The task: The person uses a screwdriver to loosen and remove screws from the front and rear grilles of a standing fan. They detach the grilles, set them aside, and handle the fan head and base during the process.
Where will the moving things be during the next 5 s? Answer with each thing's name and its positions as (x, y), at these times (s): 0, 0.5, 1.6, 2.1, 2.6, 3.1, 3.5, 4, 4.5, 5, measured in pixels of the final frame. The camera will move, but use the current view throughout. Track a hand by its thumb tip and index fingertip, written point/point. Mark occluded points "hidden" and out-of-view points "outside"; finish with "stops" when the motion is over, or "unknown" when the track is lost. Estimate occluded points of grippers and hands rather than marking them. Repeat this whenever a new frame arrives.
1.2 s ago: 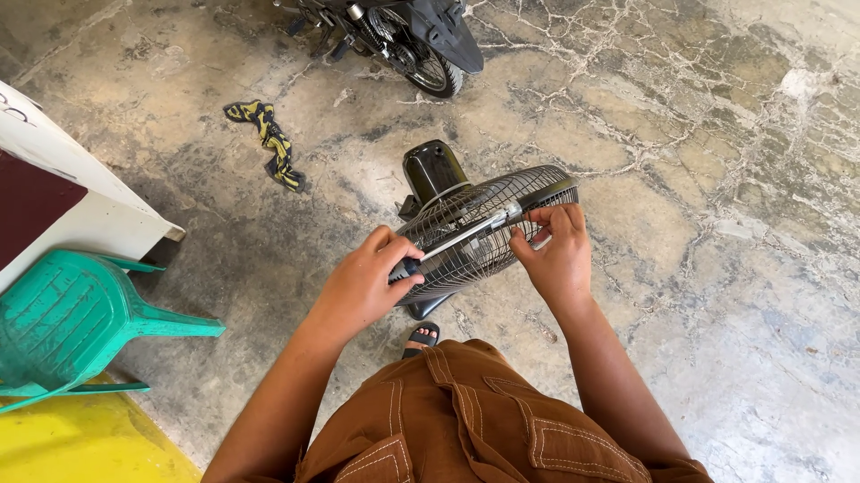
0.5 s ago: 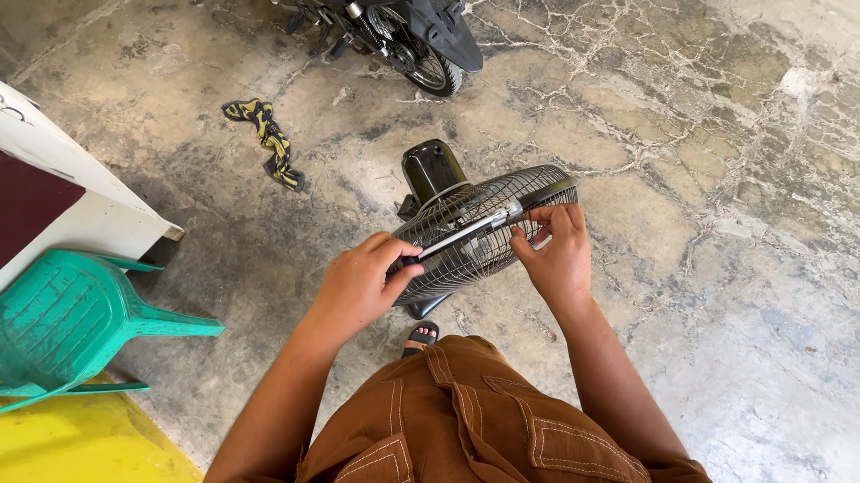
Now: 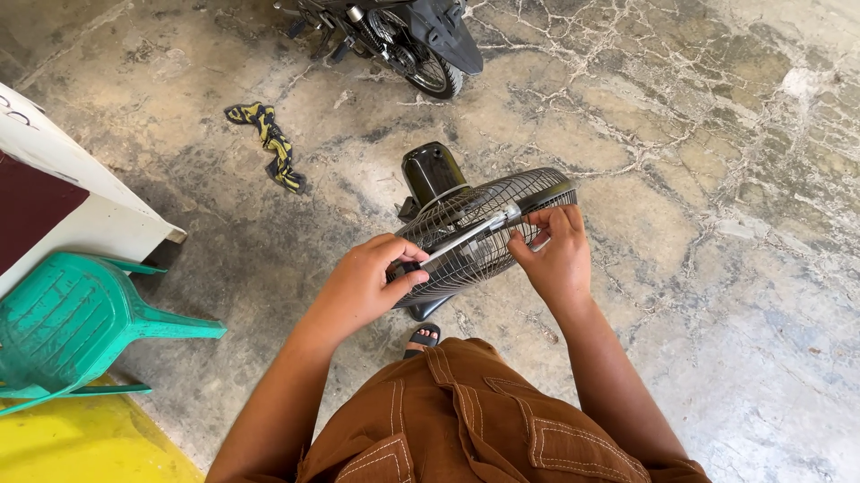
screwdriver with dark handle: (437, 255) (439, 259) (437, 309) (350, 376) (82, 426) outside outside outside outside outside
round wire front fan grille: (486, 258) (487, 259) (507, 283) (426, 359) (231, 375) (71, 332) (36, 276) outside outside outside
left hand: (426, 278)/(422, 261) (431, 286)/(429, 263) (452, 337)/(437, 307) (396, 385)/(368, 376) (183, 421)/(154, 418) (12, 397)/outside (37, 315)/(4, 311) outside outside outside
right hand: (517, 235)/(532, 224) (516, 236)/(532, 227) (530, 272)/(546, 262) (461, 312)/(470, 300) (273, 315)/(274, 308) (121, 271)/(125, 254) (123, 215)/(151, 209) (70, 145)/(89, 122) (26, 142)/(49, 117) (42, 150)/(69, 127)

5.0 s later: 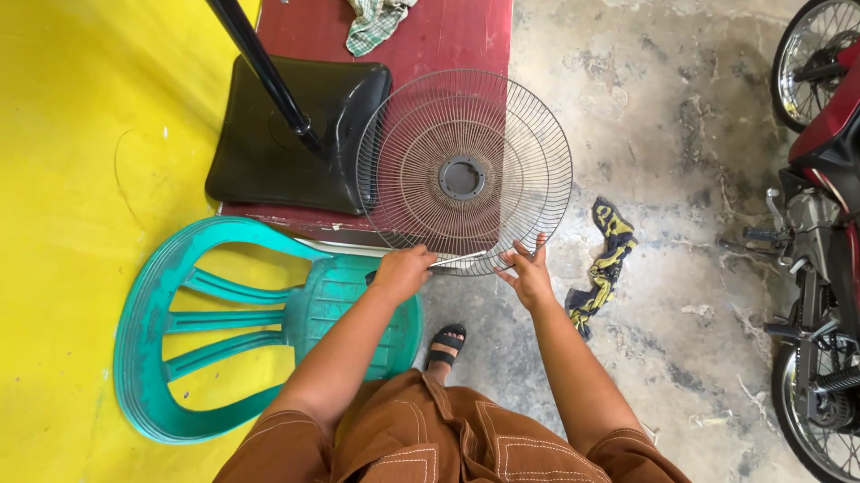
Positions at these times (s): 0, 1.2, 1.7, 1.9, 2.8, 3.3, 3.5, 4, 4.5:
screwdriver with dark handle: (434, 264) (434, 360) (315, 234) (295, 182) (262, 119) (273, 127) (273, 127) hidden hidden
left hand: (429, 274)/(436, 259) (445, 345)/(451, 334) (349, 248)/(341, 236) (326, 193)/(316, 183) (311, 159)/(302, 146) (462, 241)/(462, 219) (560, 361)/(575, 333) outside outside
right hand: (513, 254)/(546, 236) (451, 397)/(457, 349) (379, 318)/(381, 286) (356, 254)/(361, 226) (363, 216)/(367, 197) (478, 247)/(483, 220) (572, 351)/(593, 327) outside outside

